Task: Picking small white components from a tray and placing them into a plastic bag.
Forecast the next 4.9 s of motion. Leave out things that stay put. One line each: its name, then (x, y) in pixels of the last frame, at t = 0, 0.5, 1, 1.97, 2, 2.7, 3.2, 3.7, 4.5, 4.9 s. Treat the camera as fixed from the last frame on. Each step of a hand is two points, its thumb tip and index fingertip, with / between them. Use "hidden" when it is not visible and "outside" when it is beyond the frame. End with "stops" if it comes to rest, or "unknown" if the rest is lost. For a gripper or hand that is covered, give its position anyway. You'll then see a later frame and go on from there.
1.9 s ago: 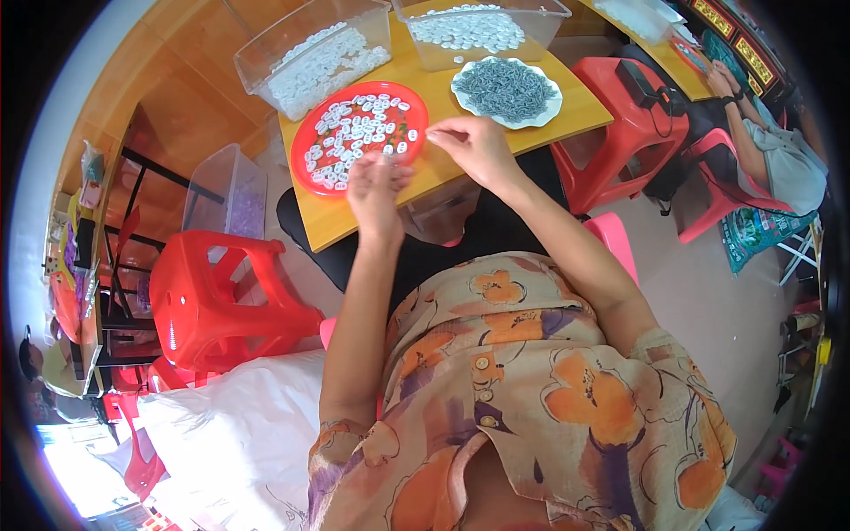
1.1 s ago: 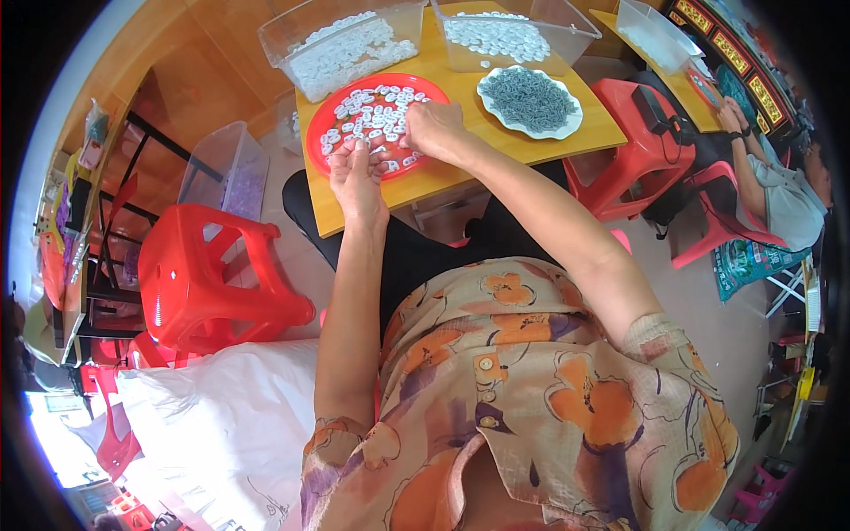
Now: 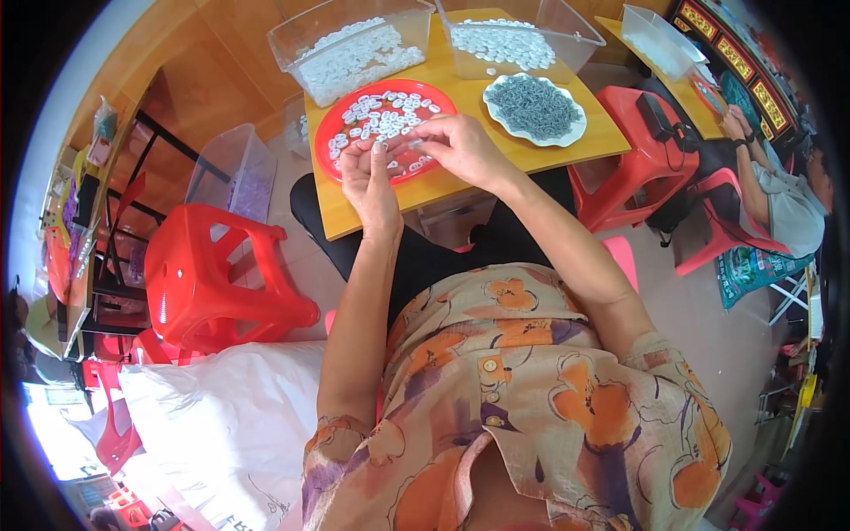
white oval plastic piece: (413, 142) (436, 143) (439, 140) (437, 143) stops
small white ring with metal spring: (381, 143) (409, 150) (423, 151) (426, 153) (426, 154) (426, 154) (426, 155) (426, 155) (429, 156) hidden
left hand: (379, 154)/(375, 153) (404, 159)/(402, 158) (422, 163)/(416, 161) (424, 163)/(418, 161) (424, 164)/(419, 161) (425, 165)/(419, 162) (426, 165)/(420, 163) (427, 165)/(421, 163) (427, 165)/(426, 170) (435, 167)/(434, 170)
right hand: (420, 157)/(412, 150) (440, 156)/(435, 148) (446, 151)/(441, 143) (445, 152)/(439, 147) (445, 152)/(440, 147) (447, 154)/(438, 149) (444, 155)/(438, 150) (443, 156)/(437, 149) (442, 161)/(441, 155) (446, 158)/(441, 148)

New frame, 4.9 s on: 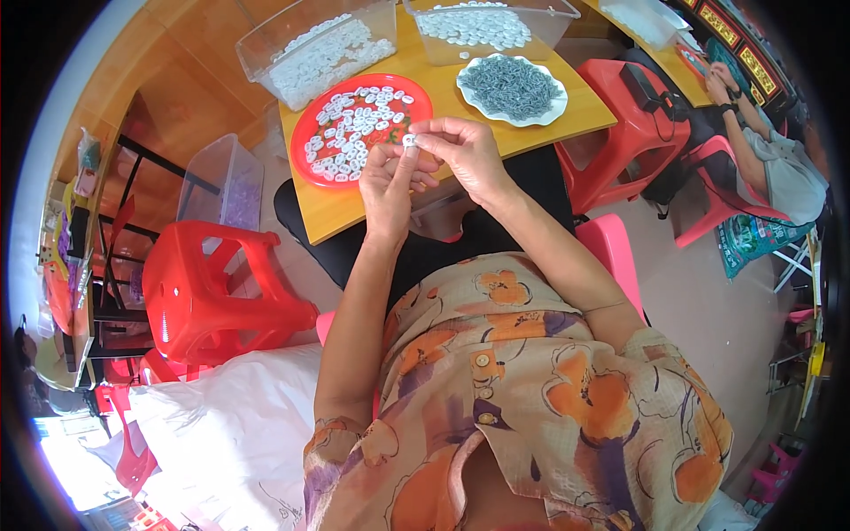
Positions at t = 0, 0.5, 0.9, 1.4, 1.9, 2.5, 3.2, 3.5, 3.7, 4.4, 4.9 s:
white oval plastic piece: (409, 141) (409, 144) (407, 152) (414, 152) (427, 154) (431, 160) hidden hidden hidden hidden (433, 174)
left hand: (410, 159)/(410, 162) (415, 165)/(411, 145) (413, 172)/(411, 148) (423, 171)/(414, 148) (433, 173)/(422, 148) (427, 176)/(427, 164) (423, 188)/(427, 182) (421, 189)/(424, 182) (424, 187)/(425, 182) (425, 184)/(421, 182) (425, 182)/(416, 189)
right hand: (420, 149)/(414, 139) (422, 150)/(418, 142) (420, 155)/(433, 147) (426, 155)/(442, 150) (434, 152)/(427, 159) (438, 168)/(439, 166) (442, 178)/(444, 172) (446, 180)/(440, 170) (446, 182)/(438, 171) (440, 181)/(441, 178) (441, 180)/(445, 198)

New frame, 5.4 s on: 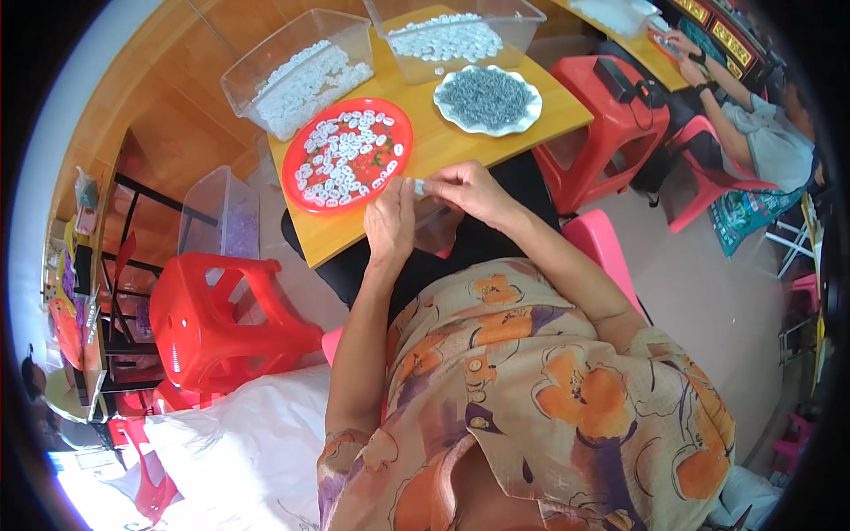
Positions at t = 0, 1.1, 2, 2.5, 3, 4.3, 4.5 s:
left hand: (407, 193)/(404, 205) (425, 208)/(415, 212) (421, 210)/(416, 212) (362, 184)/(351, 183) (354, 183)/(358, 180) (408, 199)/(410, 191) (408, 197)/(412, 188)
right hand: (427, 198)/(432, 210) (393, 147)/(392, 146) (339, 164)/(340, 158) (345, 164)/(347, 160) (370, 183)/(374, 174) (495, 109)/(500, 110) (490, 110)/(499, 115)

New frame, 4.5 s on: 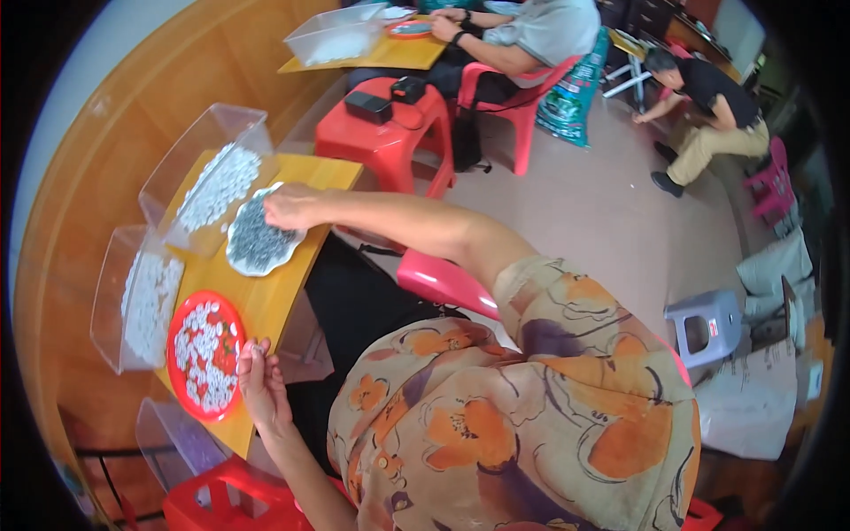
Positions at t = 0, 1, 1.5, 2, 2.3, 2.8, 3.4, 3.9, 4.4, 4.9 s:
small white plastic ring: hidden (249, 349) (253, 347) (254, 347) (255, 348) (258, 343) (262, 346) (259, 344) (224, 357) (223, 358)
small grey metal spring: hidden (249, 347) (253, 345) (256, 346) (258, 347) (258, 340) (267, 341) (263, 338) (226, 351) (228, 354)
white oval plastic piece: hidden hidden hidden hidden hidden hidden hidden (214, 369) (221, 334) (221, 341)
left hand: (255, 362)/(255, 351) (250, 363)/(251, 357) (254, 359)/(254, 356) (258, 358)/(257, 357) (261, 357)/(260, 357) (265, 351)/(263, 351) (267, 356)/(267, 352) (264, 354)/(263, 351) (228, 368)/(229, 366) (228, 368)/(228, 367)
right hand: (271, 233)/(282, 229) (257, 345)/(258, 345) (262, 345)/(264, 342) (264, 348)/(266, 343) (265, 348)/(266, 343) (268, 345)/(268, 340) (225, 379)/(225, 374) (221, 371)/(224, 367) (232, 340)/(225, 337) (231, 348)/(225, 344)

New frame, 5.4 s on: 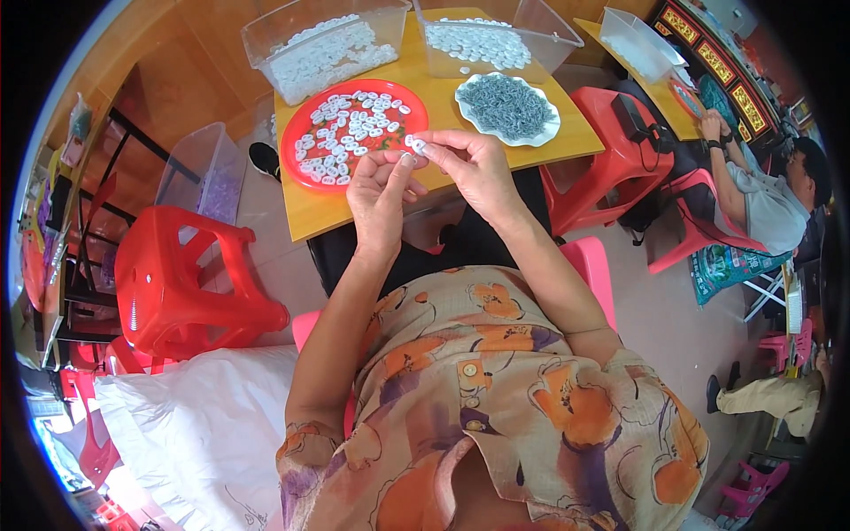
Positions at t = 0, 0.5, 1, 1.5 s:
left hand: (407, 169)/(400, 168) (409, 170)/(403, 170) (406, 170)/(400, 168) (411, 172)/(422, 154)
right hand: (426, 161)/(419, 148) (422, 164)/(415, 152) (425, 161)/(417, 142) (430, 162)/(450, 161)

